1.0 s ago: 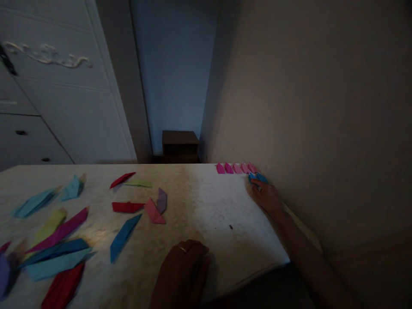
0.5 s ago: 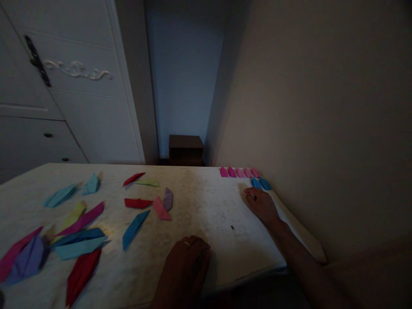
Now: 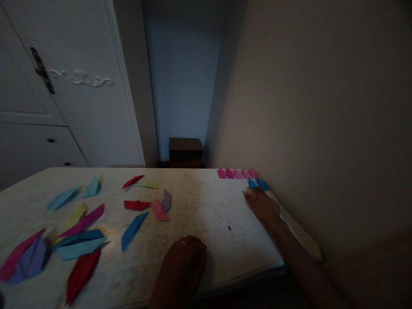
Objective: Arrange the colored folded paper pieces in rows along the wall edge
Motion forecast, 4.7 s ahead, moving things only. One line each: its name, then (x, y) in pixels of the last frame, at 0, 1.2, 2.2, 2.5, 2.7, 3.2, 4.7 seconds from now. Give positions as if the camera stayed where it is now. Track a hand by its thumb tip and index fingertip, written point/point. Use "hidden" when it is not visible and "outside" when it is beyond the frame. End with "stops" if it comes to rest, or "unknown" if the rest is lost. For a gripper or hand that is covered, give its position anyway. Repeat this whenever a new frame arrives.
light blue paper boat: (63, 199) (63, 199) (63, 199) (67, 209) (68, 209) (68, 202) (243, 185)
left hand: (202, 253)/(207, 253) (172, 259)/(177, 263) (53, 211)/(55, 203) (54, 212)/(54, 207) (62, 208)/(58, 209) (63, 212)/(61, 202) (243, 183)/(239, 186)

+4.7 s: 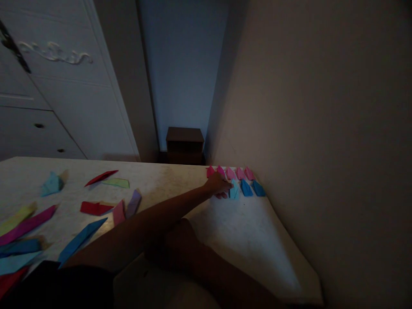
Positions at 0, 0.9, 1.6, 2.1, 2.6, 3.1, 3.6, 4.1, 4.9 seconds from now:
left hand: (234, 187)/(229, 190) (237, 198)/(233, 190) (234, 202)/(237, 190) (234, 198)/(235, 194) (234, 199)/(238, 192) (203, 202)/(211, 197) (115, 280)/(117, 275) (96, 286)/(96, 287) (96, 292)/(106, 285)
right hand: (145, 248)/(147, 237) (144, 249)/(143, 239) (146, 254)/(150, 245) (146, 253)/(152, 245) (147, 258)/(155, 251) (149, 247)/(159, 251) (144, 236)/(169, 243) (44, 204)/(59, 200) (45, 198)/(44, 184)

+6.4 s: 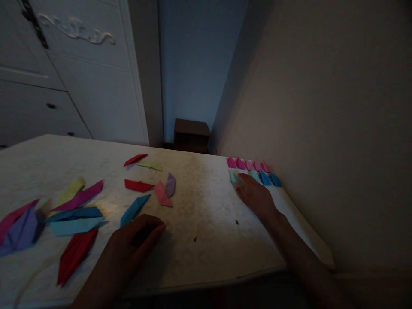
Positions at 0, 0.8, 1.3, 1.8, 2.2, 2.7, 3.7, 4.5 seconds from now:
light blue paper boat: (235, 179) (242, 175) (244, 176) (246, 179) stops
purple paper boat: (21, 233) (21, 233) (21, 233) (21, 233) (21, 233) (21, 233) (19, 231) outside
left hand: (165, 227)/(164, 230) (163, 228)/(164, 230) (164, 229)/(164, 231) (162, 229)/(164, 235) (152, 234)/(154, 240) (28, 247)/(39, 242) (30, 238)/(13, 240) outside
right hand: (238, 185)/(237, 175) (233, 187)/(238, 184) (235, 187)/(240, 182) (227, 195)/(228, 197) (221, 206)/(232, 212) (222, 208)/(234, 215) (211, 223)/(222, 228) (210, 224)/(222, 229)

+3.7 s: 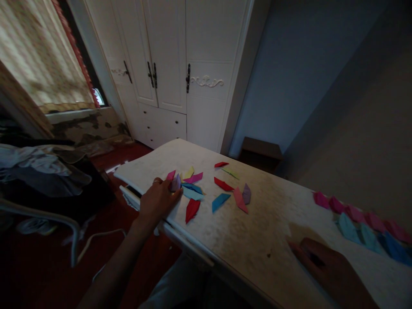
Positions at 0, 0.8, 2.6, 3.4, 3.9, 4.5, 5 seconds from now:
purple paper boat: (176, 183) (173, 181) (323, 212) (322, 215) (328, 214) (325, 218) (325, 218)
left hand: (181, 188)/(172, 186) (171, 189)/(166, 184) (325, 214)/(321, 210) (323, 222)/(319, 218) (331, 224)/(323, 214) (275, 233)/(271, 237) (237, 231)/(240, 233)
right hand: (291, 247)/(302, 262) (290, 247)/(301, 263) (292, 250)/(303, 265) (292, 252)/(304, 268) (294, 252)/(306, 268) (297, 249)/(311, 269) (280, 234)/(295, 252)

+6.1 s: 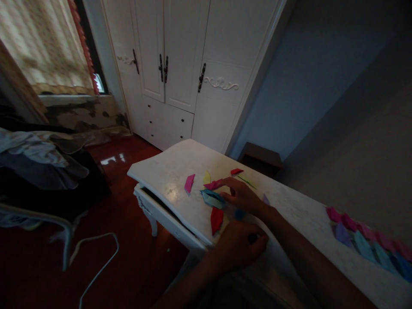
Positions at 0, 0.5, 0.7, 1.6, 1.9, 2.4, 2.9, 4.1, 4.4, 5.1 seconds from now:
wide red paper boat: (216, 221) (216, 222) (216, 221) (274, 209) (294, 205) (325, 207) (337, 205) (318, 211) stops
left hand: (265, 239)/(268, 246) (266, 245)/(267, 251) (267, 248)/(269, 251) (270, 245)/(271, 251) (268, 249)/(265, 255) (295, 265)/(288, 267) (294, 265)/(296, 270) (297, 267)/(298, 273) (300, 269)/(302, 270) (264, 222)/(266, 224)
right hand: (221, 195)/(215, 188) (225, 216)/(209, 218) (224, 218)/(208, 217) unknown

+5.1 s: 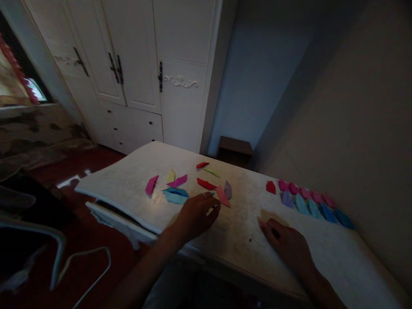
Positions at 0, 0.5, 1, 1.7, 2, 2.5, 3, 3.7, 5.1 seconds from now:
narrow red paper boat: (207, 185) (209, 186) (206, 183) (258, 198) (320, 231) (354, 237) (351, 231) (348, 232) (348, 232)
left hand: (217, 207)/(221, 208) (203, 185)/(204, 185) (204, 186)/(205, 182) (258, 204)/(261, 199) (319, 235)/(316, 230) (350, 239)/(343, 236) (347, 232)/(341, 232) (346, 241)/(336, 242) (216, 209)/(219, 214)
right hand: (261, 223)/(265, 234) (256, 227)/(260, 238) (256, 227)/(259, 237) (260, 233)/(264, 243) (293, 244)/(291, 254) (318, 252)/(320, 268) (320, 251)/(318, 268) (328, 254)/(332, 274) (206, 166)/(202, 165)

